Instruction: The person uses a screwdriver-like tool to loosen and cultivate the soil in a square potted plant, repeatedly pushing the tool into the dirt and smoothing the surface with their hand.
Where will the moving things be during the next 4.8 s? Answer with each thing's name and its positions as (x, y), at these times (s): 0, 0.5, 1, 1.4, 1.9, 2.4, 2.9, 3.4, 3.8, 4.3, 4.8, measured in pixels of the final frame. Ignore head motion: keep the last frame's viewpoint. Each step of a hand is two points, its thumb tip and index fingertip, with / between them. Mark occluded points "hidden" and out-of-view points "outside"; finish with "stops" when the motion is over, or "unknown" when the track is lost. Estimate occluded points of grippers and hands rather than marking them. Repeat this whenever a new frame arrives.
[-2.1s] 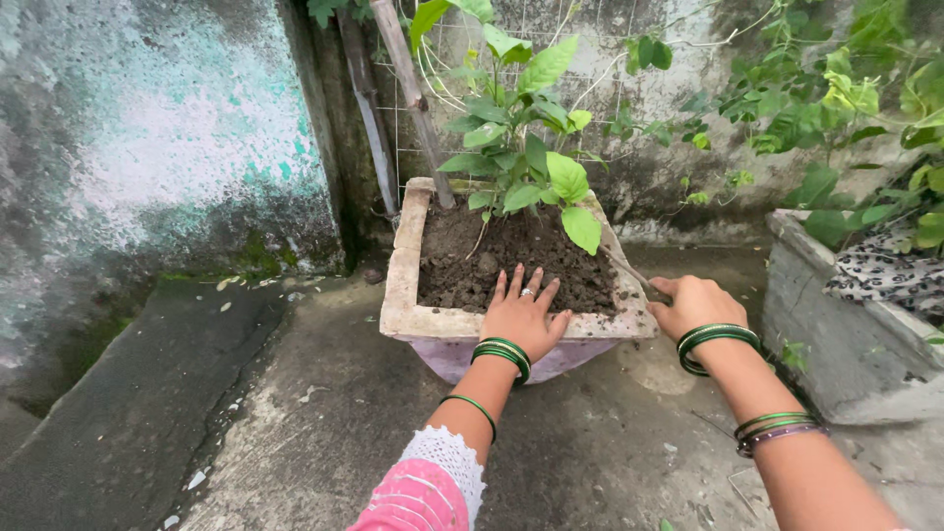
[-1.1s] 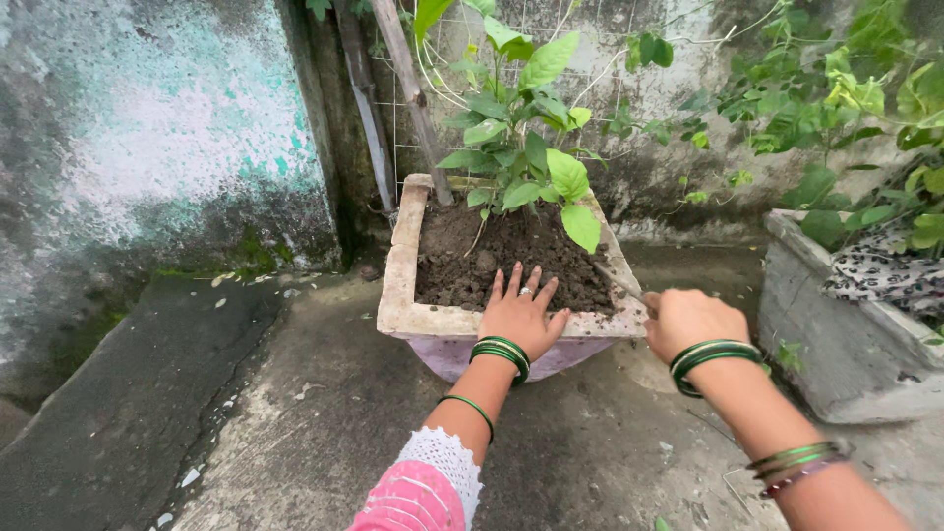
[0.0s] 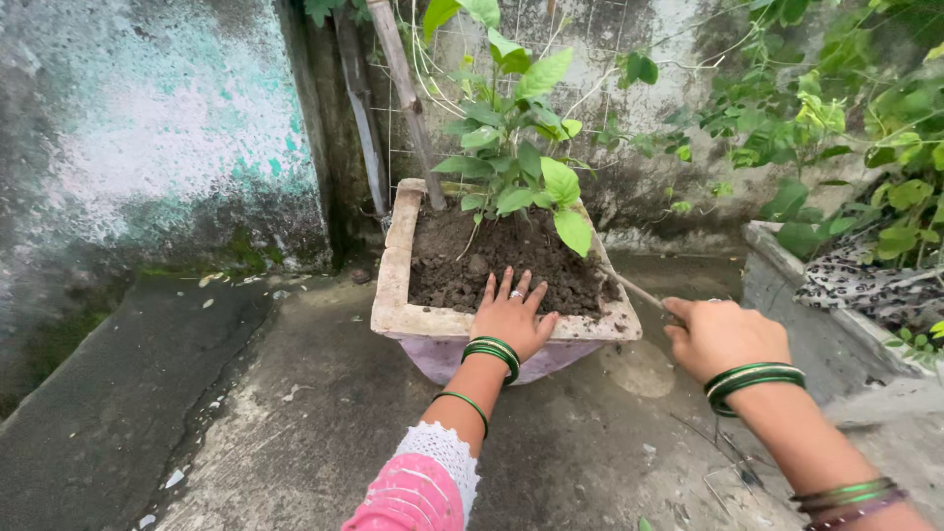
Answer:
long metal screwdriver-like tool: (646, 296) (615, 280) (602, 282) (610, 280) (651, 279) (658, 276) (654, 294) (688, 309) (672, 317) (664, 310) (645, 311)
left hand: (554, 314)/(542, 280) (551, 313)/(539, 280) (548, 313)/(535, 280) (549, 313)/(537, 279) (551, 314)/(539, 280) (551, 313)/(541, 279) (553, 311)/(541, 274) (590, 336)/(580, 293) (609, 341)/(611, 304) (592, 322)/(562, 287) (579, 315)/(548, 272)
right hand: (673, 333)/(669, 306) (626, 302)/(624, 280) (600, 299)/(607, 277) (620, 308)/(621, 283) (683, 322)/(675, 292) (688, 318)/(685, 289) (684, 334)/(684, 302) (723, 351)/(724, 319) (702, 366)/(711, 337) (693, 354)/(700, 326) (679, 348)/(681, 316)

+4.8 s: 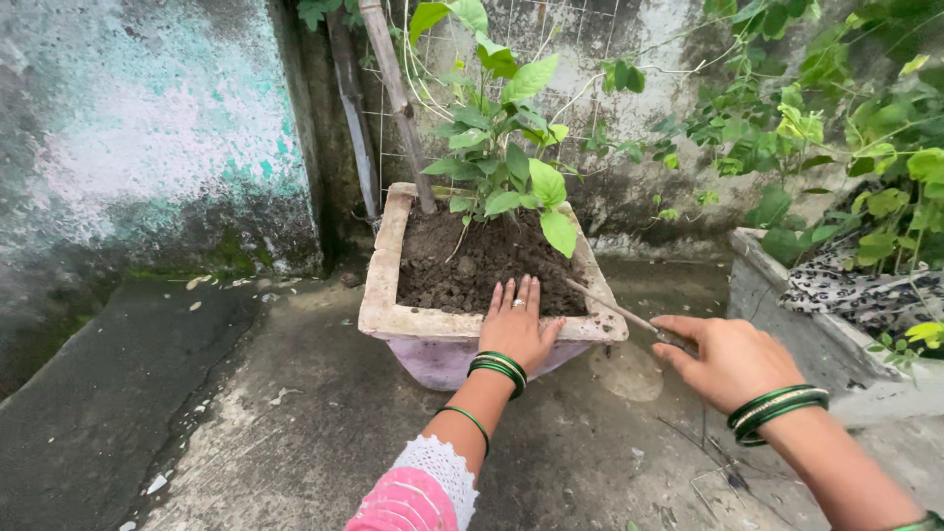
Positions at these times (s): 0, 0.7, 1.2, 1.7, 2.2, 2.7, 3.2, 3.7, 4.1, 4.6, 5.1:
long metal screwdriver-like tool: (625, 313) (614, 319) (571, 310) (447, 298) (427, 303) (444, 323) (473, 300) (442, 290) (446, 318) (451, 305) (470, 339)
left hand: (562, 317)/(532, 275) (535, 310)/(508, 276) (466, 253)/(446, 238) (401, 244)/(401, 242) (427, 254)/(415, 251) (431, 256)/(399, 249) (428, 256)/(403, 256) (430, 258)/(404, 253) (442, 266)/(408, 251) (420, 256)/(388, 248) (446, 268)/(438, 264)
right hand: (657, 349)/(659, 318) (650, 355)/(642, 327) (628, 347)/(625, 314) (476, 338)/(467, 312) (432, 339)/(432, 311) (445, 343)/(456, 320) (489, 329)/(492, 302) (464, 322)/(458, 307) (438, 324)/(445, 301) (461, 327)/(458, 312) (484, 342)/(473, 333)

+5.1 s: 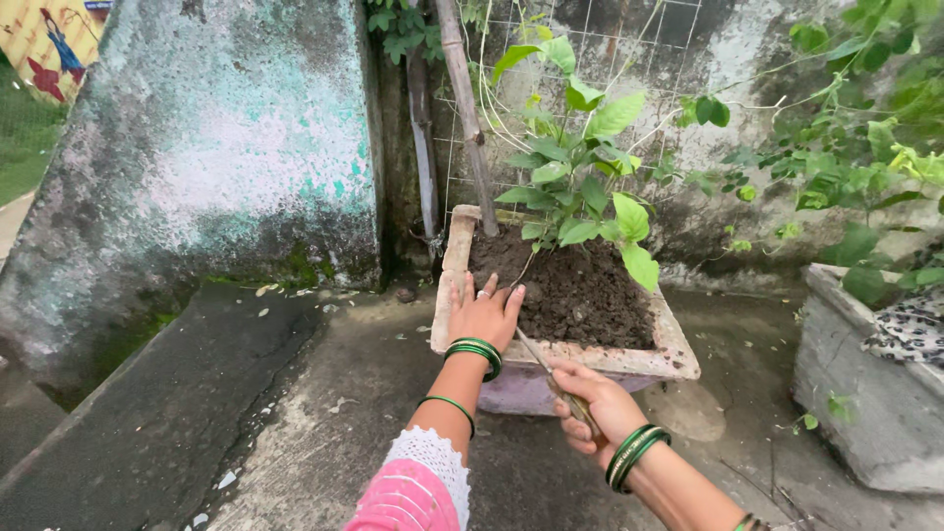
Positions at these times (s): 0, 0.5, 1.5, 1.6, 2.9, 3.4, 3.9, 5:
long metal screwdriver-like tool: (546, 367) (576, 327) (509, 329) (513, 330) (565, 328) (547, 329) (590, 323) (621, 318)
left hand: (520, 292)/(508, 287) (508, 285)/(481, 287) (509, 287)/(481, 274) (509, 287)/(479, 273) (515, 291)/(488, 275) (519, 292)/(492, 281) (519, 290)/(498, 275) (514, 291)/(487, 275)
right hand: (562, 371)/(548, 361) (603, 357)/(594, 342) (510, 346)/(512, 329) (509, 340)/(511, 321) (600, 357)/(588, 328) (580, 368)/(569, 345) (626, 354)/(619, 331) (660, 345)/(657, 318)

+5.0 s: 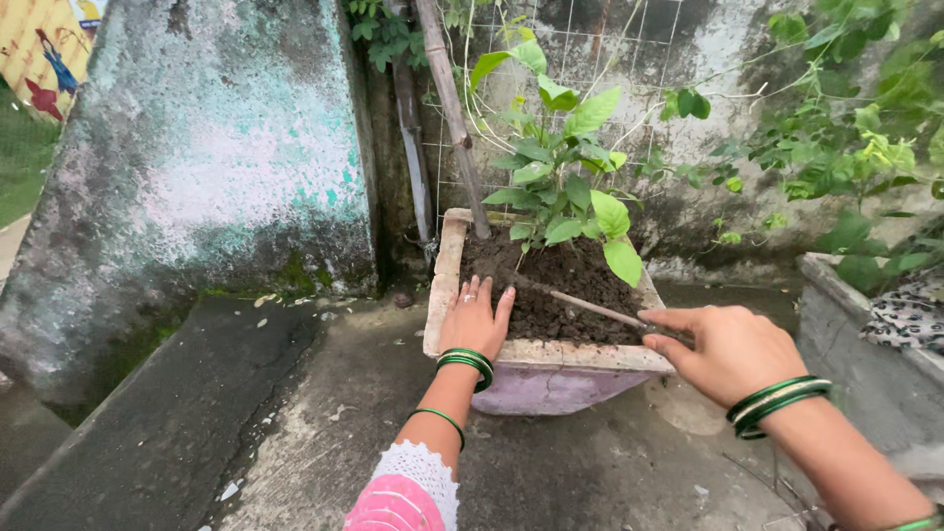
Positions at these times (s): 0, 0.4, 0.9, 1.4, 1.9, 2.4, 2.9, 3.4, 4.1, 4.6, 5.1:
long metal screwdriver-like tool: (614, 314) (599, 337) (636, 299) (623, 326) (624, 332) (653, 334) (648, 334) (668, 308) (573, 309) (589, 318) (566, 293)
left hand: (511, 292)/(484, 278) (508, 290)/(486, 283) (511, 292)/(483, 286) (505, 290)/(487, 287) (492, 291)/(487, 283) (493, 292)/(487, 290) (492, 293)/(488, 294) (494, 292)/(479, 281) (450, 266)/(449, 268) (444, 271)/(456, 270) (447, 267)/(464, 270)
right hand: (653, 340)/(650, 313) (637, 359)/(630, 335) (690, 330)/(688, 305) (682, 354)/(675, 327) (694, 357)/(687, 331) (705, 359)/(700, 332) (713, 355)/(711, 329) (719, 343)/(720, 315) (607, 343)/(605, 323) (643, 323)/(640, 301) (598, 285)/(598, 285)

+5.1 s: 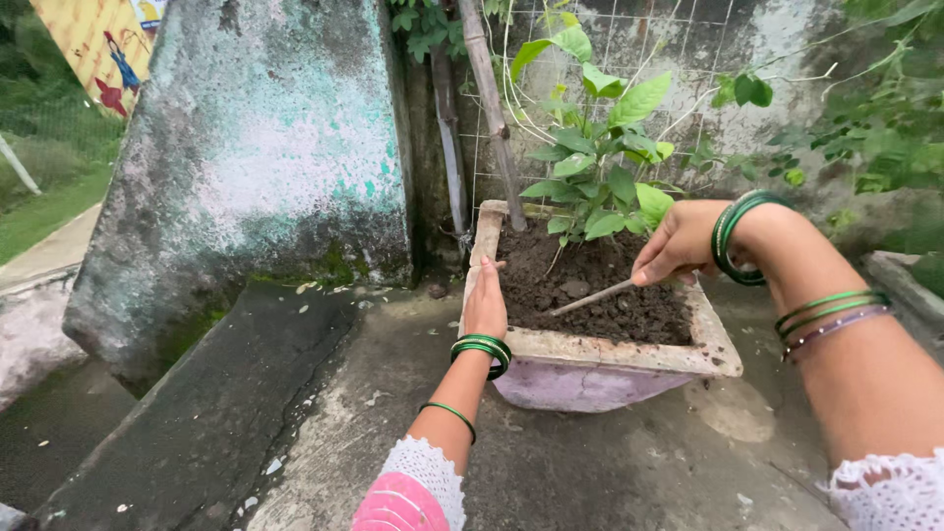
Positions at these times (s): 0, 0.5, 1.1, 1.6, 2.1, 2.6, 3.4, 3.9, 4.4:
long metal screwdriver-like tool: (608, 292) (613, 326) (626, 351) (699, 330) (667, 327) (650, 351) (675, 310) (674, 295) (665, 319)
left hand: (483, 260)/(500, 263) (501, 270)/(506, 275) (550, 306)/(521, 281) (554, 308)/(513, 282) (553, 310)/(518, 295) (550, 313)/(526, 293) (542, 292)/(539, 271) (550, 303)/(540, 274) (527, 276)/(519, 276)
right hand: (643, 284)/(643, 284) (648, 334)/(645, 328) (653, 376)/(692, 393) (740, 354)/(789, 337) (699, 351)/(744, 339) (680, 378)/(730, 400) (715, 346)/(762, 339) (703, 331)/(744, 321) (709, 344)/(748, 322)

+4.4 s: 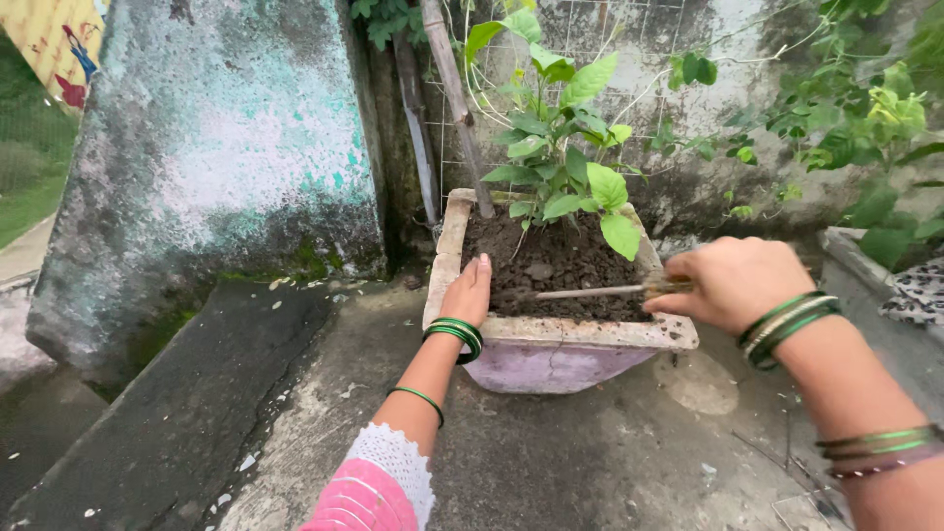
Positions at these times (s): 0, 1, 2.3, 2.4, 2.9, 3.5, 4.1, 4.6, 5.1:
long metal screwdriver-like tool: (611, 291) (604, 296) (642, 292) (646, 298) (605, 297) (615, 281) (612, 268) (588, 307) (616, 292)
left hand: (485, 259)/(479, 260) (494, 270)/(473, 246) (512, 284)/(493, 257) (514, 286)/(498, 266) (525, 296)/(505, 274) (499, 283)/(490, 260) (490, 289)/(484, 272) (492, 294)/(485, 279) (495, 288)/(483, 265)
right hand: (650, 311)/(687, 288) (640, 318)/(669, 293) (682, 317)/(721, 290) (689, 320)/(727, 290) (636, 319)/(670, 298) (647, 304)/(687, 294) (657, 276)/(692, 243) (611, 324)/(654, 321) (644, 316)/(686, 315)

